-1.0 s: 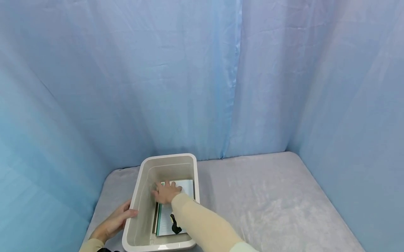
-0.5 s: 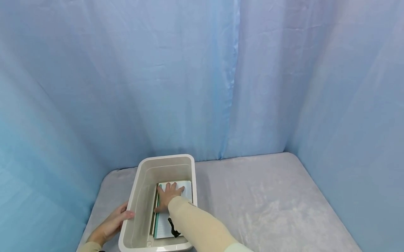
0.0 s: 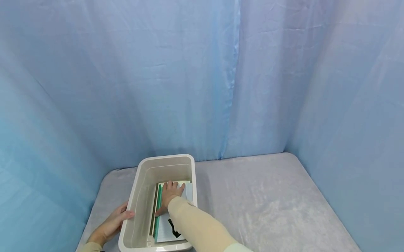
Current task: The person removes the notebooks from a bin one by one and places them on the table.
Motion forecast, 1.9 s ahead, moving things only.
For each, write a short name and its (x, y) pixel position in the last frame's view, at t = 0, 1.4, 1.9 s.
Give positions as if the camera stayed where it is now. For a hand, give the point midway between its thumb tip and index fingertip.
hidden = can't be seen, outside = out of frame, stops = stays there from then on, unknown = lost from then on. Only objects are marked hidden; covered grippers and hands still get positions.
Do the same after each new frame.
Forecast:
right hand: (165, 197) (156, 195) (157, 191)

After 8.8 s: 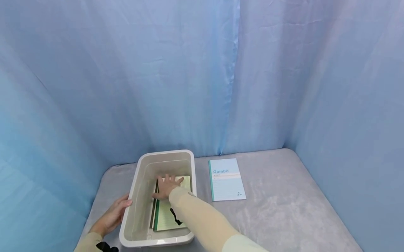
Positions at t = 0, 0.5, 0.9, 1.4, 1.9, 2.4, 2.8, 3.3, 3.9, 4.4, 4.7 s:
light green notebook: (173, 203) (173, 203) (174, 206) (174, 207) (171, 211) (170, 211) (170, 211) (169, 211) (169, 209) (165, 195) hidden
right hand: (159, 184) (161, 187) (162, 188) (167, 187) (161, 189) (157, 187) (158, 186) (155, 188) (154, 189) (148, 176) unknown

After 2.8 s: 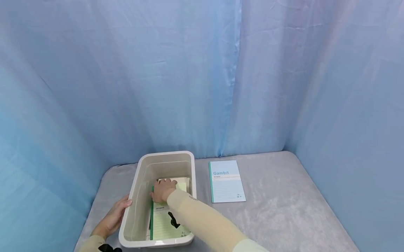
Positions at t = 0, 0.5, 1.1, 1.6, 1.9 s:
light green notebook: (169, 212) (169, 212) (169, 210) (165, 196) hidden
right hand: (158, 187) (155, 189) (153, 190) (148, 176) unknown

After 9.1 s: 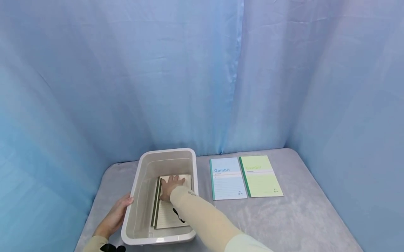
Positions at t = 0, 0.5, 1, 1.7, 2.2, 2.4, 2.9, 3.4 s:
beige notebook: (174, 202) (173, 209) (172, 212) (171, 210) (171, 210) (171, 209) (172, 206) hidden
right hand: (165, 188) (169, 189) (162, 189) (158, 189) (158, 190) (159, 189) (157, 184) unknown

